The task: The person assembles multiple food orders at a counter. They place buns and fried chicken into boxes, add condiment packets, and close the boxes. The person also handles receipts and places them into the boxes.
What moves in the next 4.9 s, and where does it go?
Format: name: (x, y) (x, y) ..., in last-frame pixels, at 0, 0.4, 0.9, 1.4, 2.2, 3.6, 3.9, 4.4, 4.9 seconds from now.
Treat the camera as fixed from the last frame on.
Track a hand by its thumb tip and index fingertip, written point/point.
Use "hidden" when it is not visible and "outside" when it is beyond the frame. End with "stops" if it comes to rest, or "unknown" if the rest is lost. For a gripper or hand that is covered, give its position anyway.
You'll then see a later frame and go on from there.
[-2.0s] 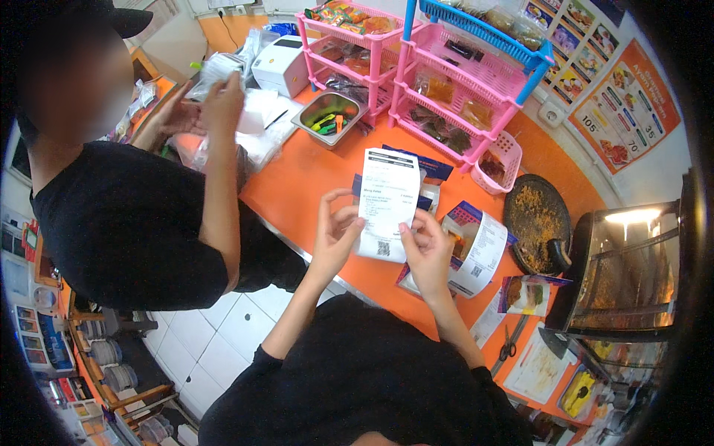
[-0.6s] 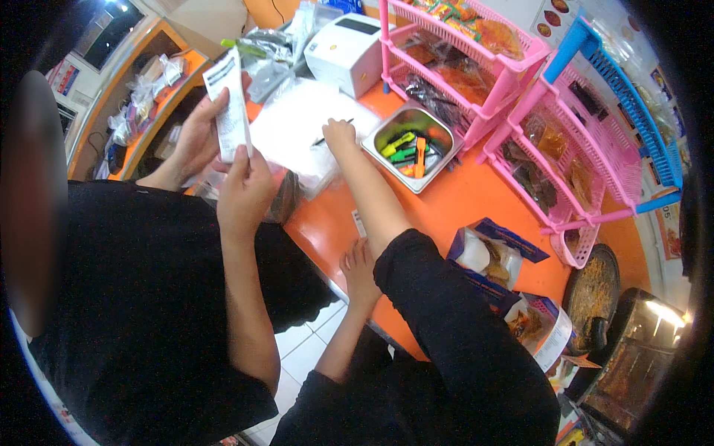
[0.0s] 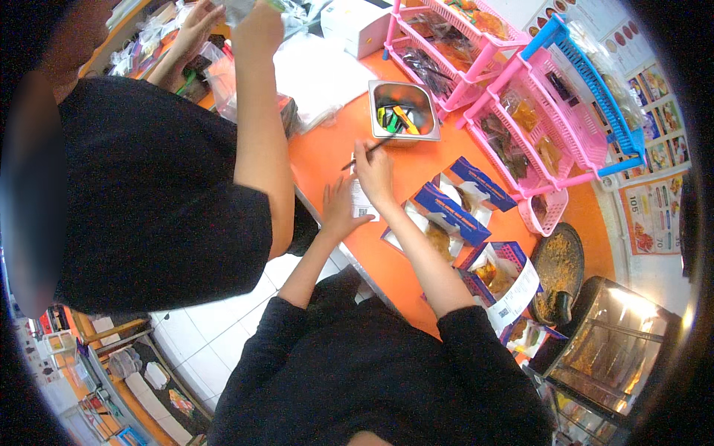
thin black pen: (369, 151) (372, 173) (394, 189) stops
blue Mang Katsu food box: (441, 225) (441, 225) (434, 229) (409, 254) (392, 268) (389, 270) (389, 268) (409, 288) (409, 288)
blue Mang Katsu food box: (471, 192) (471, 192) (471, 192) (471, 192) (471, 192) (471, 192) (471, 192) (461, 197) (454, 196)
left hand: (371, 216)/(350, 176) (365, 221)/(344, 179) (375, 223)/(360, 177) (394, 219)/(374, 179) (350, 230)/(351, 221) (377, 288)/(376, 272) (376, 288)/(373, 270) (407, 219)/(402, 211) (416, 185)/(412, 184)
right hand: (353, 145)/(358, 154) (357, 178)/(362, 182) (391, 252)/(407, 242) (426, 252)/(468, 248) (428, 264)/(433, 248) (382, 266)/(370, 245) (381, 267)/(370, 245) (451, 220)/(453, 217) (477, 212)/(483, 209)

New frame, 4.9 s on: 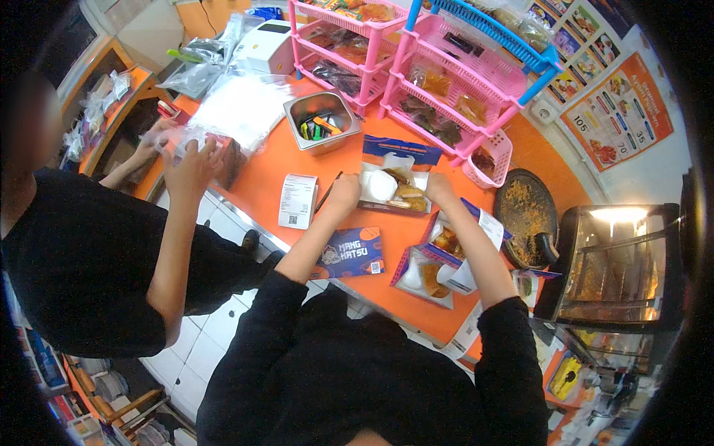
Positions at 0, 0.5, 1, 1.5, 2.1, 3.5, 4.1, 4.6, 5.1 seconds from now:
white paper receipt: (297, 201) (297, 201) (297, 201) (297, 201) (297, 201) (297, 201) (297, 201) (289, 224) (292, 216)
blue Mang Katsu food box: (350, 253) (350, 253) (350, 253) (350, 253) hidden (343, 275) (339, 267) (293, 208) (287, 176)
blue Mang Katsu food box: (395, 181) (339, 245) (341, 242) (339, 249) (341, 258) (340, 250) (339, 250) (298, 181) (290, 153)
left hand: (355, 183)/(352, 183) (302, 256)/(295, 250) (310, 225)/(275, 198) (292, 244)/(291, 237) (301, 273)/(305, 252) (309, 263)/(307, 256) (301, 255)/(295, 238) (295, 249)/(291, 234) (292, 253)/(287, 243)
right hand: (423, 189)/(428, 184) (384, 239)/(386, 236) (364, 218)/(386, 190) (383, 234)/(379, 221) (389, 271)/(374, 243) (365, 235)/(374, 225) (370, 249)/(368, 244) (329, 182)/(322, 187) (317, 147)/(313, 153)

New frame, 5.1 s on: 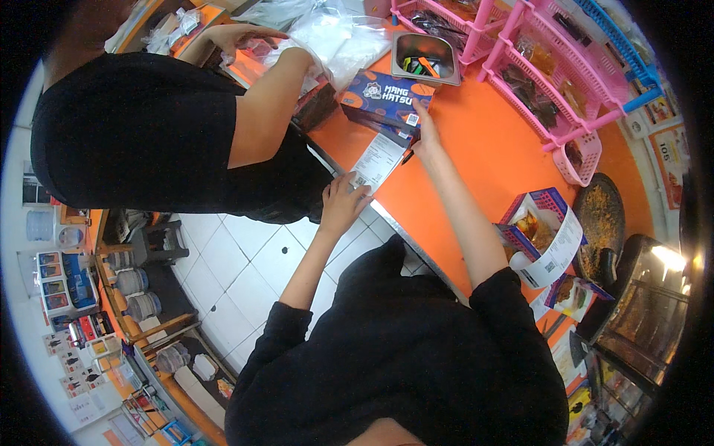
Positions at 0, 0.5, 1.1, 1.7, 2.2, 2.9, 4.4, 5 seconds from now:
thin black pen: (408, 156) (428, 152) (428, 195) (433, 230) (434, 231) (457, 241) (460, 188) (464, 158)
long white paper receipt: (554, 253) (554, 253) (554, 253) (548, 248) (554, 255) (444, 187) (440, 188) (445, 177)
left hand: (368, 201)/(365, 190) (365, 189)/(360, 177) (535, 224)/(538, 217) (554, 217)/(554, 209) (568, 221)/(571, 216) (439, 189)/(441, 164) (434, 224)/(429, 178) (442, 205)/(434, 162)
right hand: (415, 96)/(407, 101) (422, 144)/(430, 140) (417, 225)/(418, 211) (416, 246)/(423, 238) (420, 247)/(427, 240) (445, 263)/(452, 253) (443, 187)/(449, 187) (489, 247)/(500, 237)

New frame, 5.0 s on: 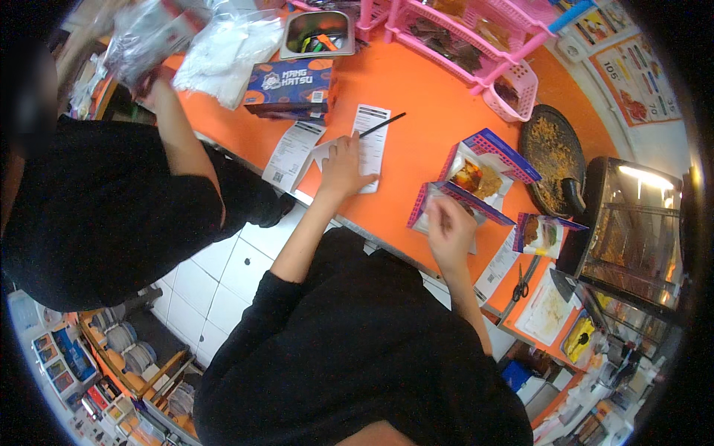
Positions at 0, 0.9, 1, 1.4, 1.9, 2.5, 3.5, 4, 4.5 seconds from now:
left hand: (372, 178)/(353, 137) (435, 183)/(433, 156) (431, 182)/(436, 164) (404, 207)/(424, 197) (419, 220)/(422, 200) (417, 222)/(423, 200) (427, 254)/(424, 240) (425, 256)/(421, 245) (430, 235)/(429, 216)
right hand: (428, 208)/(438, 195) (495, 214)/(509, 196) (489, 216)/(498, 201) (471, 238)/(474, 227) (429, 241)/(431, 213) (437, 237)/(425, 215) (442, 238)/(431, 214) (437, 238)/(427, 215) (464, 220)/(472, 200)

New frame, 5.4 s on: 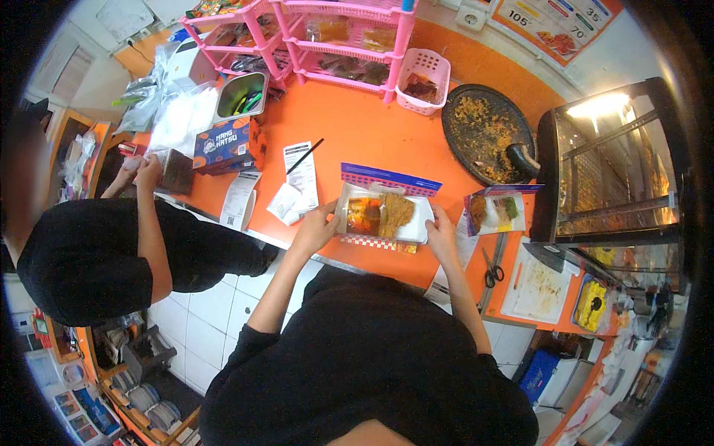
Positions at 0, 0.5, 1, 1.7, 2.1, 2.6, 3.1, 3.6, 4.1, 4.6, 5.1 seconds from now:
checkered fried chicken box: (379, 242) (379, 242) (379, 242) (379, 242) (379, 242) (379, 242) (379, 242) (379, 242) (379, 242) (371, 217) (337, 191)
checkered fried chicken box: (385, 209) (386, 202) (387, 203) (386, 210) (383, 213) (384, 211) (383, 209) (383, 207) (386, 209) (375, 196) (340, 169)
left hand: (337, 217)/(340, 197) (380, 180)/(349, 145) (348, 182)/(336, 155) (331, 221)/(349, 202) (349, 228)/(344, 203) (349, 229)/(344, 202) (350, 232)/(345, 205) (350, 229)/(345, 201) (351, 228)/(340, 198) (338, 215)/(333, 192) (297, 165)/(299, 158)
right hand: (428, 221)/(430, 202) (404, 179)/(437, 166) (424, 196)/(445, 170) (424, 244)/(426, 218) (412, 239)/(420, 221) (383, 239)/(358, 216) (383, 227)/(362, 216) (373, 240)/(368, 203) (413, 208)/(425, 197) (407, 202)/(415, 193) (370, 172)/(376, 170)

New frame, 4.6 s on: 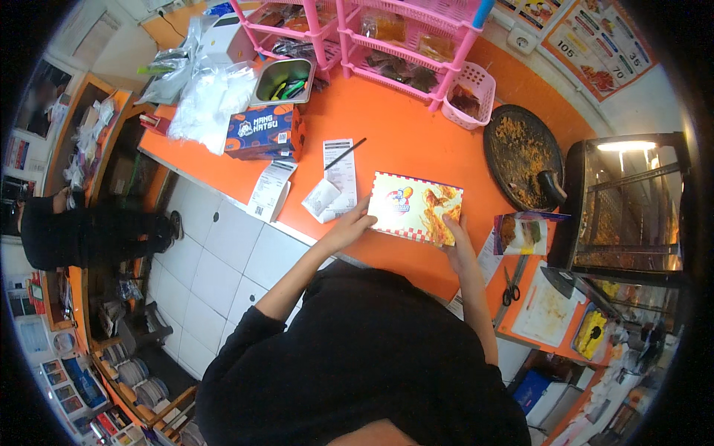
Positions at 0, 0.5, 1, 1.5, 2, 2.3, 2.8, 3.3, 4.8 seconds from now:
thin black pen: (345, 154) (345, 143) (311, 94) (488, 265) (511, 280) (512, 269) (511, 255) stops
checkered fried chicken box: (411, 226) (376, 194) (359, 154) (356, 141) stops
checkered fried chicken box: (415, 205) (381, 172) (364, 131) (360, 117) stops
checkered fried chicken box: (523, 233) (523, 233) (523, 233) (523, 233) (523, 233) (525, 231) (473, 207) (452, 199) (446, 214)
left hand: (375, 219)/(370, 194) (333, 161)/(335, 154) (307, 114)/(302, 107) (437, 270)/(445, 263) (449, 300)/(452, 295) (514, 217)/(516, 202) (458, 172)/(453, 158) (444, 172)/(424, 135) (429, 221)/(420, 192)
right hand: (446, 216)/(451, 206) (411, 179)/(414, 177) (392, 134)/(409, 141) (480, 253)/(470, 256) (486, 262)/(486, 265) (491, 264)/(489, 274) (504, 235)/(513, 234) (477, 190)/(499, 175) (472, 227)/(481, 207)

